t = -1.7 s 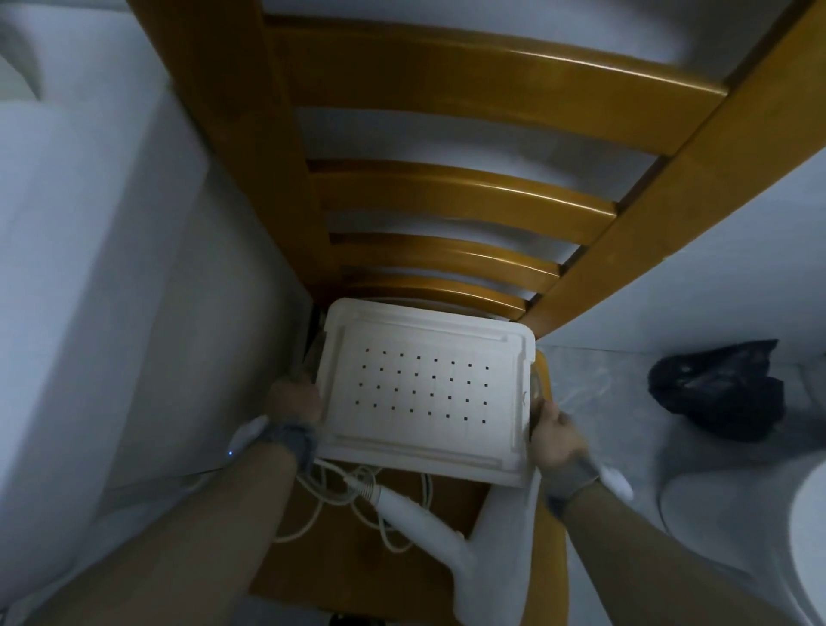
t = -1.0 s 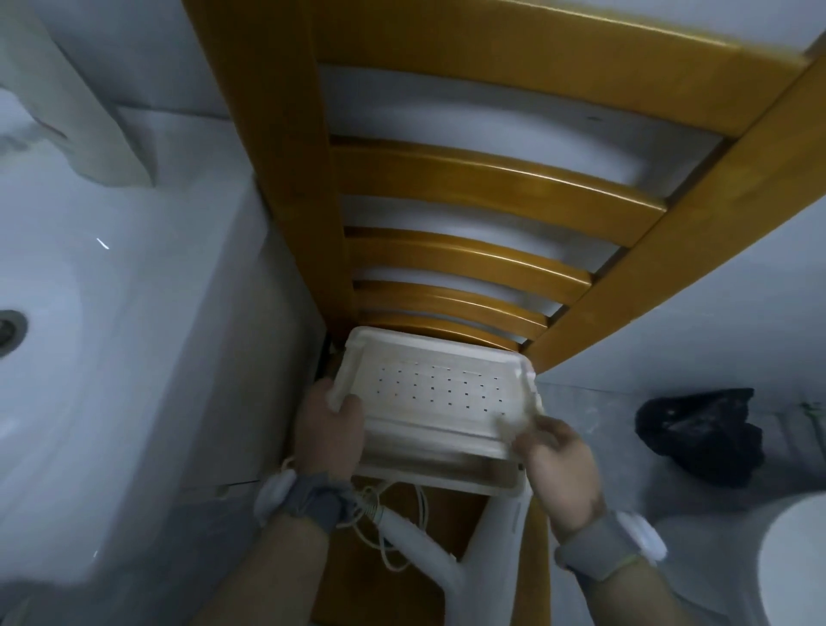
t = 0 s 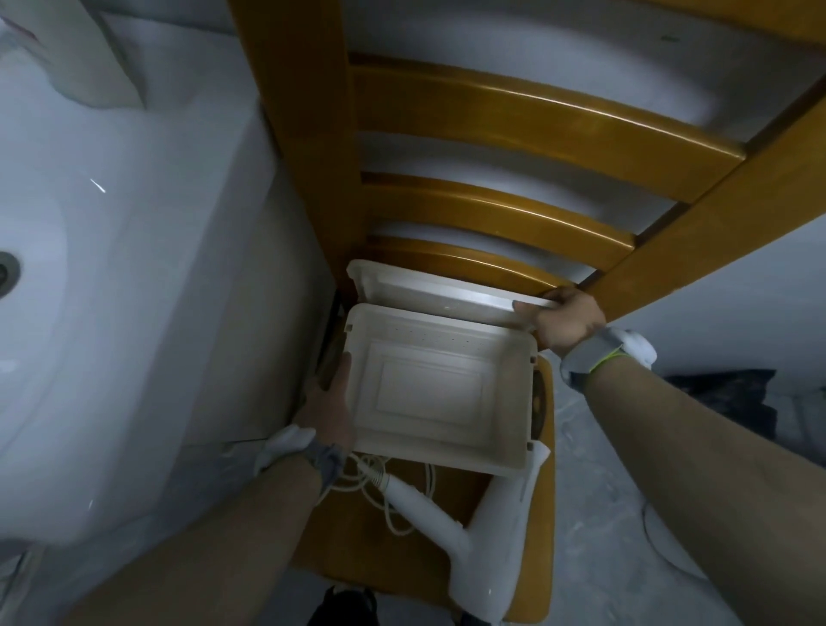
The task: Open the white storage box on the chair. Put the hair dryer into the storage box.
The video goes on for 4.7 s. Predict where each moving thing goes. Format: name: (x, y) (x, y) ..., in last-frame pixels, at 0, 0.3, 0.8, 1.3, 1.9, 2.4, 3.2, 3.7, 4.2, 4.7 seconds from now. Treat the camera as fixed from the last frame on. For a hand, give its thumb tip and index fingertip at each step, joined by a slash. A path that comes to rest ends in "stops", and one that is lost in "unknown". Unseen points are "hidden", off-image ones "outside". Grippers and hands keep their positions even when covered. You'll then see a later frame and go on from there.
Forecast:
white perforated box lid: (452, 296) (471, 308) (512, 467) stops
white hair dryer: (483, 542) (483, 542) (491, 556) (499, 567) outside hidden hidden hidden hidden (467, 508)
white power cord: (381, 488) (381, 488) (326, 488) (323, 479) outside hidden hidden hidden hidden outside
left hand: (346, 409)/(341, 347) (356, 402)/(335, 352) (428, 468)/(423, 477) (398, 517)/(407, 496) (486, 517)/(481, 488) (738, 427)/(718, 385) unknown
right hand: (511, 299)/(536, 297) (529, 307)/(566, 310) (536, 458)/(552, 455) (490, 518)/(514, 505) (640, 503)/(657, 490) (817, 395)/(803, 365) unknown

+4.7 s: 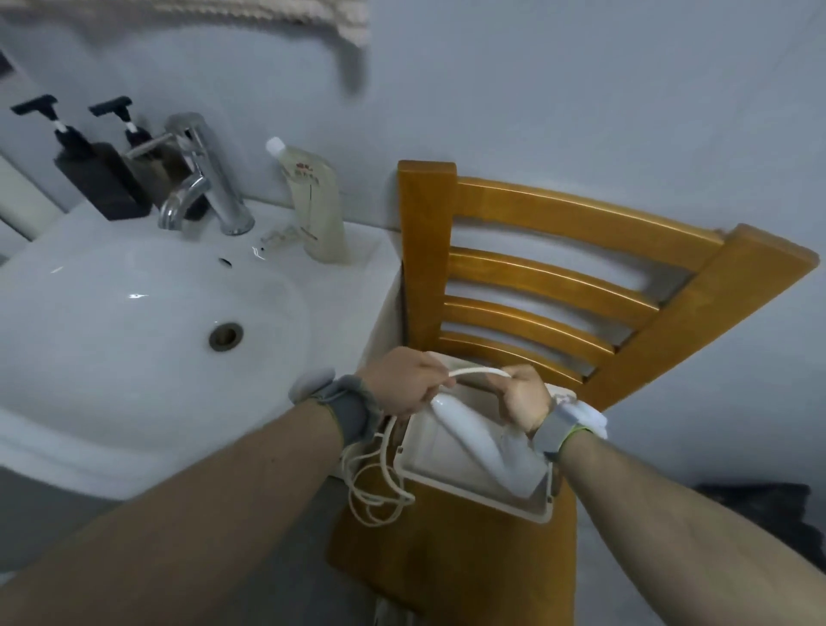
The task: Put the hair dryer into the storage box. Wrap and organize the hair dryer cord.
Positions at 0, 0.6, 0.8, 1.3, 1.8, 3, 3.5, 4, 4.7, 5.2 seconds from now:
white hair dryer: (497, 454) (487, 462) (488, 470) (489, 472) (480, 492) stops
white power cord: (377, 471) (389, 486) (386, 493) (398, 480) (439, 452) (489, 380) (484, 388) (610, 193) (615, 201) (603, 215)
left hand: (447, 371)/(454, 389) (464, 392)/(476, 398) (477, 394)/(484, 407) (500, 376)/(495, 401) (514, 332)/(510, 369) (567, 223)/(562, 275) (590, 195)/(569, 252) (589, 170)/(581, 237) (558, 182)/(565, 238) (593, 190)/(570, 245)
right hand: (482, 376)/(491, 395) (474, 393)/(474, 395) (488, 397)/(493, 394) (501, 377)/(515, 391) (516, 339)/(534, 355) (568, 231)/(591, 260) (575, 221)/(593, 261) (648, 167)/(632, 232) (630, 199)/(661, 236) (582, 215)/(606, 232)

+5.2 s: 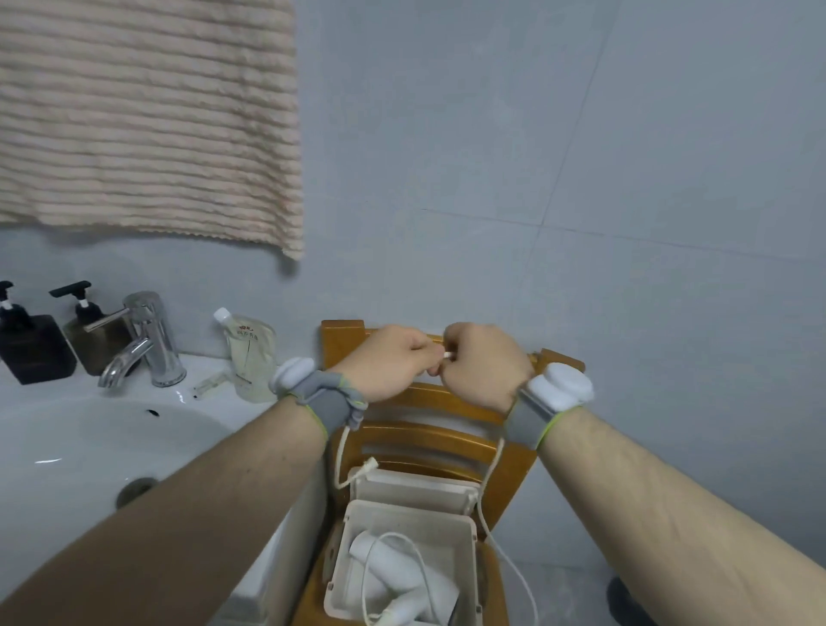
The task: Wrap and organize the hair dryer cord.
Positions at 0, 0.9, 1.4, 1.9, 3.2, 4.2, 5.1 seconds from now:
white power cord: (447, 355) (429, 293) (423, 353) (438, 383) (414, 438) (425, 418) (426, 417)
left hand: (438, 343)/(431, 373) (343, 329)/(352, 344) (377, 354)/(359, 332) (397, 355)/(426, 364) (426, 371)/(420, 380) (407, 338)/(409, 355) (425, 337)/(419, 354)
right hand: (437, 355)/(452, 363) (478, 309)/(496, 332) (429, 371)/(470, 367) (460, 350)/(442, 360) (419, 371)/(415, 352) (436, 325)/(453, 380) (433, 328)/(441, 376)

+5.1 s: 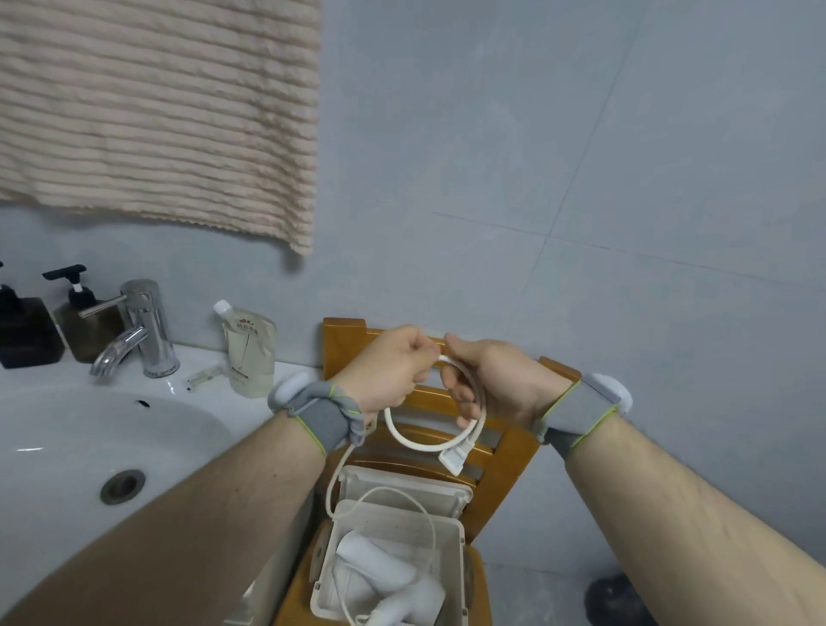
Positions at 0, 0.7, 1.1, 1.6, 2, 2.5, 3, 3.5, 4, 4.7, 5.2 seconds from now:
white power cord: (434, 419) (453, 338) (436, 349) (440, 376) (442, 431) (434, 439) (430, 443) (425, 460) (427, 457) (450, 370) (427, 404)
left hand: (435, 340)/(429, 356) (381, 334)/(435, 347) (394, 334)/(413, 357) (422, 331)/(421, 352) (416, 304)/(437, 367) (451, 371)/(439, 387) (428, 370)/(417, 377) (432, 388)/(424, 395) (427, 372)/(427, 393) (418, 443)/(436, 424) (389, 367)/(399, 403)
right hand: (443, 331)/(452, 380) (494, 338)/(497, 339) (485, 347)/(466, 364) (488, 340)/(456, 360) (424, 359)/(429, 368) (451, 400)/(444, 393) (435, 384)/(434, 416) (431, 369)/(435, 419) (434, 380)/(442, 409) (485, 374)/(485, 377) (467, 390)/(450, 409)

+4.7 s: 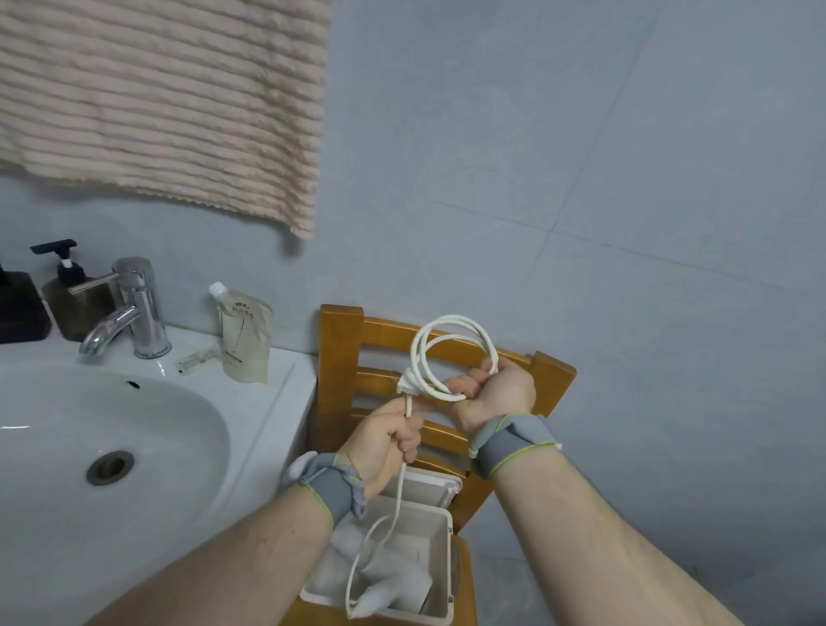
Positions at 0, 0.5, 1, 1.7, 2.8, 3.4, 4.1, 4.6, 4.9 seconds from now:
white power cord: (449, 361) (425, 394) (426, 408) (419, 459) (421, 486) (417, 480) (400, 505) (404, 483) (410, 463)
left hand: (415, 432)/(434, 414) (389, 356)/(396, 392) (385, 355)/(386, 405) (423, 346)/(435, 379) (416, 424)/(426, 441) (397, 428)/(422, 449) (396, 440)/(411, 452) (392, 427)/(410, 431) (379, 416)/(416, 432)
right hand: (484, 366)/(485, 369) (465, 382)/(448, 400) (462, 368)/(465, 400) (403, 424)/(424, 386) (420, 455)/(440, 484) (439, 418)/(441, 459) (415, 448)/(415, 481) (423, 420)/(425, 461) (435, 419)/(443, 437)

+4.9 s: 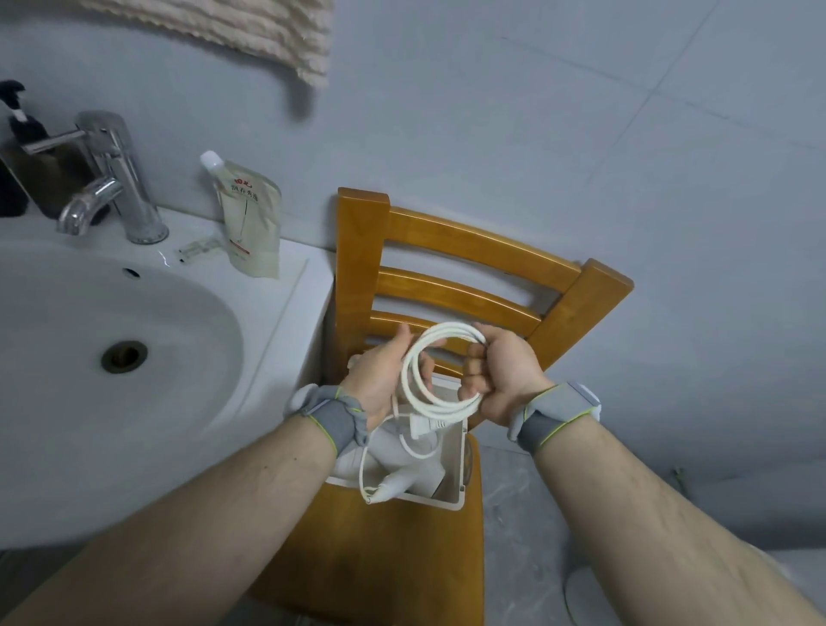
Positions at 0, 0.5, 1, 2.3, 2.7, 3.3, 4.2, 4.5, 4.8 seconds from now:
white power cord: (441, 374) (454, 349) (443, 370) (437, 409) (436, 422) (429, 429) (427, 420) (435, 414) (432, 431)
left hand: (408, 323)/(449, 343) (406, 340)/(449, 364) (419, 344)/(427, 388) (442, 349)/(421, 383) (445, 346)/(427, 390) (444, 338)/(425, 392) (430, 329)/(450, 365) (425, 358)/(417, 370) (435, 358)/(428, 373)
right hand: (471, 329)/(482, 350) (481, 361)/(484, 362) (485, 364)/(466, 376) (461, 371)/(450, 387) (459, 347)/(460, 390) (459, 389)/(440, 394) (457, 336)/(453, 366) (473, 364)/(460, 383) (431, 386)/(422, 375)

